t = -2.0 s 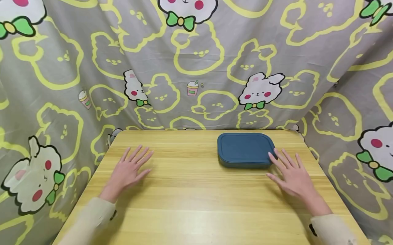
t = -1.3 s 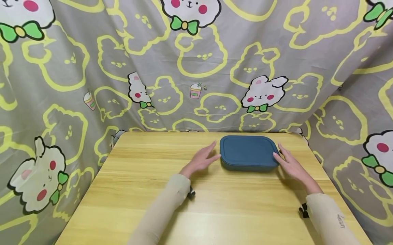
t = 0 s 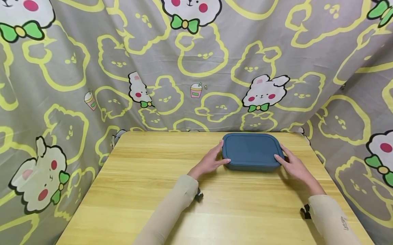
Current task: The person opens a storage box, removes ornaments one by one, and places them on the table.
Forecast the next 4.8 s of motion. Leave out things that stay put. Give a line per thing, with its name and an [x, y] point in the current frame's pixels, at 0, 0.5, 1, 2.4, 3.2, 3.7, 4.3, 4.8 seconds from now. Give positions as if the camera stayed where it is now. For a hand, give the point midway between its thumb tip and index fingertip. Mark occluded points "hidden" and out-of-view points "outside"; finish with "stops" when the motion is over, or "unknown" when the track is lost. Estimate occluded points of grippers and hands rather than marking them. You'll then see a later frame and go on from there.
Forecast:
blue box lid: [252, 150] [254, 149] [257, 155] [258, 197] stops
left hand: [227, 150] [227, 146] [228, 152] [227, 185] stops
right hand: [280, 149] [285, 150] [290, 155] [288, 187] [284, 189] [283, 191] [284, 192] [284, 189]

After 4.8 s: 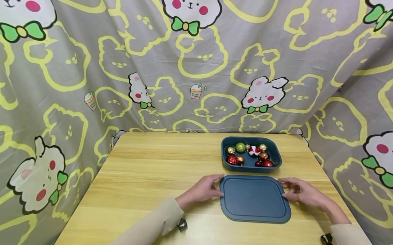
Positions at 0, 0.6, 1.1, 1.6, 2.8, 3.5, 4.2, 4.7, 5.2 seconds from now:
red patterned ball ornament: [232, 161] [232, 161] [232, 161] [232, 160] [234, 160] [233, 158] [232, 154] [228, 149] [217, 144]
left hand: [225, 186] [230, 163] [236, 157] [239, 159] [242, 162] [240, 159] [239, 154] [234, 147] [223, 142]
right hand: [283, 189] [288, 159] [280, 144] [277, 144] [275, 147] stops

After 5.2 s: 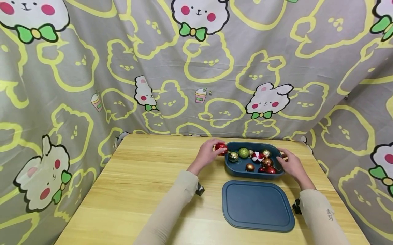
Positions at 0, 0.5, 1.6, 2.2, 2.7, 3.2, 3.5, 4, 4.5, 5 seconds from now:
red patterned ball ornament: [220, 148] [215, 149] [213, 156] [214, 156] [216, 153] stops
left hand: [227, 146] [221, 146] [219, 153] [219, 154] [219, 152] [222, 151] [232, 151] [238, 155] [239, 159] [241, 160]

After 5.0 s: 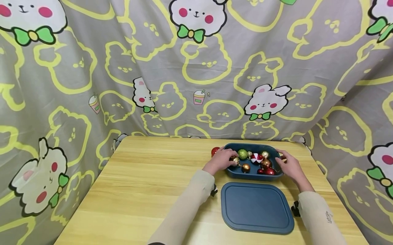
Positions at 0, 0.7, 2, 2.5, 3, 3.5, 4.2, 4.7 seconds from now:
shiny gold ball ornament: [235, 161] [236, 156] [208, 147] [204, 151] [205, 153] [205, 155] [206, 155] [209, 161]
left hand: [239, 162] [241, 158] [211, 147] [206, 150] [207, 152] [207, 154] [208, 154] [213, 150]

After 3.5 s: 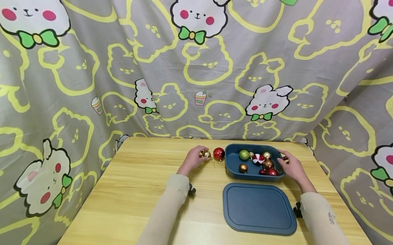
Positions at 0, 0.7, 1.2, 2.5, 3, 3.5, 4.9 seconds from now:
shiny gold ball ornament: [206, 155] [208, 155] [212, 163] stops
left hand: [209, 155] [210, 154] [214, 150] [250, 167] [250, 172] [250, 174] [245, 160]

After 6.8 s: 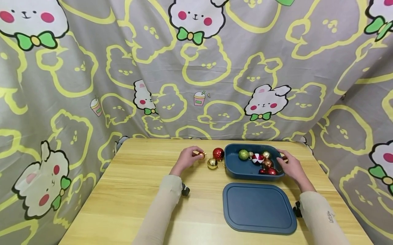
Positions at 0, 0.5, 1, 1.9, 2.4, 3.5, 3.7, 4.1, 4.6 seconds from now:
left hand: [204, 155] [205, 157] [205, 157] [203, 154] [215, 145] [250, 157] stops

